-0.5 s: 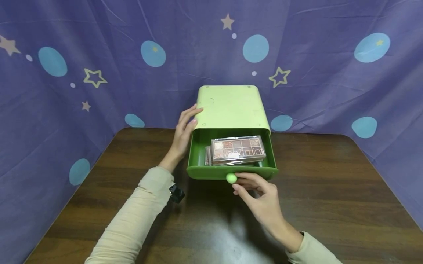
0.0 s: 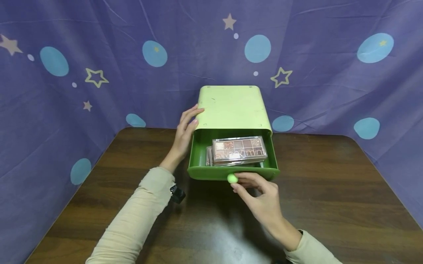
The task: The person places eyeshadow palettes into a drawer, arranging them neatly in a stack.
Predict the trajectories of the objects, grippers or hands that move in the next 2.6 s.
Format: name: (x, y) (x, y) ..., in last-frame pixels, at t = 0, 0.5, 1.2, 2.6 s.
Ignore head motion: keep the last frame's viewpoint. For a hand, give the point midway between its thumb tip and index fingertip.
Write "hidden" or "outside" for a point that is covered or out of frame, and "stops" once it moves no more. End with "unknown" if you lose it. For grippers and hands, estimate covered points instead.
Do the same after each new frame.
clear-cased eyeshadow palette: (239, 149) (239, 146) (239, 139) hidden
green drawer with round knob: (233, 162) (233, 158) (233, 152) (232, 137)
right hand: (229, 182) (229, 177) (229, 167) (227, 143)

